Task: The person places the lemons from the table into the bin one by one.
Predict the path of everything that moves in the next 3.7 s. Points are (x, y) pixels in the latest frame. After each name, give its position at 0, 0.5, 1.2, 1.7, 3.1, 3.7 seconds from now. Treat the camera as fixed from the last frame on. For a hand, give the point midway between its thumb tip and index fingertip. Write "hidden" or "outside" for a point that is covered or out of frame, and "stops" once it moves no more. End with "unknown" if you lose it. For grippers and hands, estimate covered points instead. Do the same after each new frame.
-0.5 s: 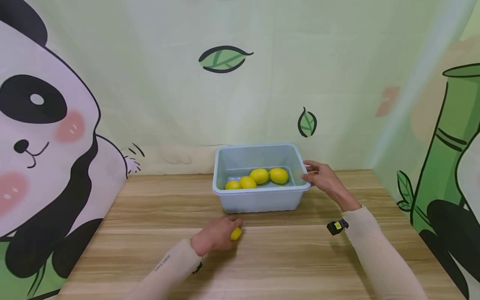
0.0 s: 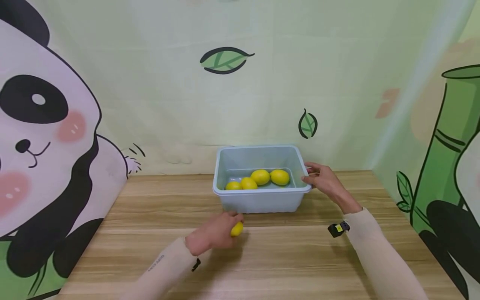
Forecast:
yellow lemon: (236, 228) (238, 201) (239, 166) (242, 154) (240, 160) (239, 176)
left hand: (237, 224) (240, 198) (241, 166) (243, 157) stops

